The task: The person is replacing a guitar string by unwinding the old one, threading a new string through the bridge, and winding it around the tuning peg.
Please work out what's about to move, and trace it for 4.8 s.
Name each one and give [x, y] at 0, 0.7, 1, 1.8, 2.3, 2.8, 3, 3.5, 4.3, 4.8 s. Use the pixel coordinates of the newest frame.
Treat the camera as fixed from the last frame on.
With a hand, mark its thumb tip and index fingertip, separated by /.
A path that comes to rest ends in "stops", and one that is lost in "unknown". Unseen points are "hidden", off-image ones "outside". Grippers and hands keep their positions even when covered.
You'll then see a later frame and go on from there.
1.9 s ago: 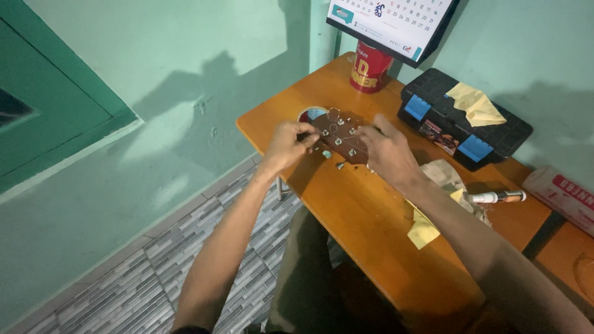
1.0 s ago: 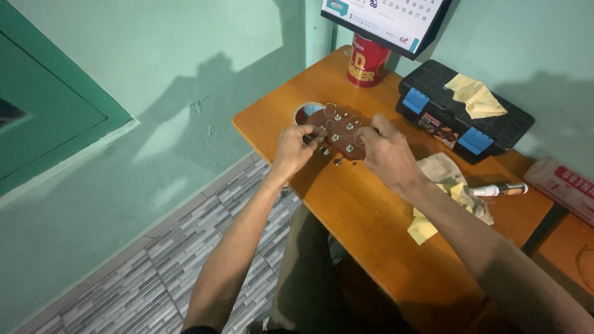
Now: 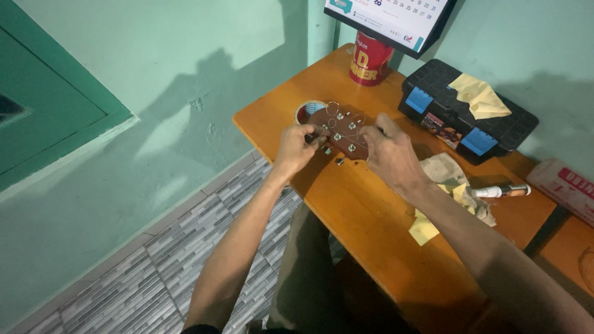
thin metal guitar string: [343, 135] [343, 136] [344, 140] [342, 138] [347, 139] [352, 143] [351, 143] [341, 139] [314, 123] [315, 123]
left hand: [325, 140]/[329, 135] [327, 139]/[331, 134] [332, 137]/[334, 133] [332, 137]/[333, 133] [303, 132]/[312, 124] [280, 144]/[289, 124] [283, 145]/[292, 128] [281, 136]/[287, 126] [315, 157]/[315, 147] [326, 149]/[331, 154]
right hand: [366, 134]/[362, 136] [361, 138]/[357, 137] [356, 146]/[354, 146] [352, 141]/[349, 140] [363, 149]/[361, 141] [394, 173]/[393, 170] [395, 168]/[392, 166] [357, 146]/[356, 138] [308, 126]/[308, 125] [305, 129]/[305, 127]

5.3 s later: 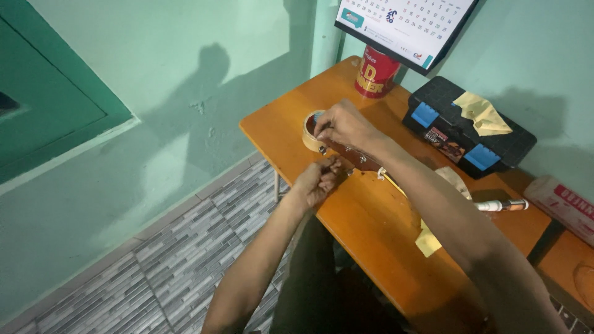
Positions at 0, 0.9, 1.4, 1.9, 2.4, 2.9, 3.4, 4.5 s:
thin metal guitar string: [324, 133] [323, 132] [321, 133] [323, 132] [322, 131] [321, 139] [353, 166] [358, 162]
left hand: [336, 159]/[339, 163] [335, 157]/[341, 163] [334, 155]/[335, 163] [336, 158]/[340, 164] [332, 153]/[336, 161] [334, 155]/[339, 163] [331, 169]/[335, 176] [336, 161]/[332, 171]
right hand: [316, 138]/[315, 137] [316, 138]/[315, 138] [315, 139]/[314, 139] [316, 138]/[316, 137] [314, 138]/[314, 137] [317, 142]/[316, 142] [368, 178]/[354, 180] [363, 170]/[360, 169]

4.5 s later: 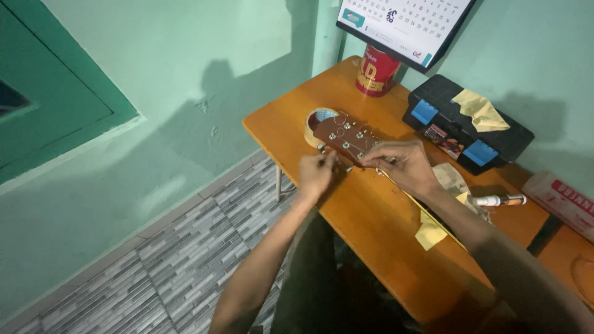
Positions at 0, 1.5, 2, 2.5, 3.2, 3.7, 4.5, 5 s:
thin metal guitar string: [358, 157] [367, 151] [366, 150] [368, 142] [356, 127] [332, 127] [350, 134] [351, 135]
left hand: [337, 159]/[333, 168] [336, 155]/[336, 167] [330, 155]/[337, 164] [333, 155]/[336, 159] [339, 156]/[334, 170] [326, 116]/[326, 116] [341, 144]/[350, 138] [343, 138]/[351, 133]
right hand: [363, 165]/[360, 164] [370, 148]/[374, 141] [368, 146]/[372, 140] [371, 131]/[377, 124] [358, 122]/[355, 113] [340, 133]/[332, 138] [351, 137]/[353, 129] [357, 138]/[354, 131]

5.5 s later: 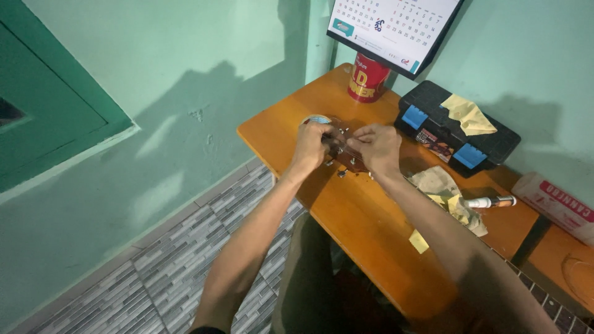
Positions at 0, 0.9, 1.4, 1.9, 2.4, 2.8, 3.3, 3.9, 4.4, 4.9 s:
left hand: [340, 145]/[344, 140] [328, 150]/[331, 147] [325, 151]/[329, 149] [324, 149]/[328, 150] [327, 153]/[334, 150] [324, 151]/[332, 150] [326, 157]/[329, 157] stops
right hand: [348, 142]/[352, 133] [344, 143]/[340, 139] [344, 144]/[340, 141] [340, 143]/[335, 138] [343, 134]/[339, 129] [344, 144]/[341, 132] [343, 144]/[342, 147] [343, 142]/[341, 147] [341, 141]/[341, 142] [346, 146]/[339, 136]

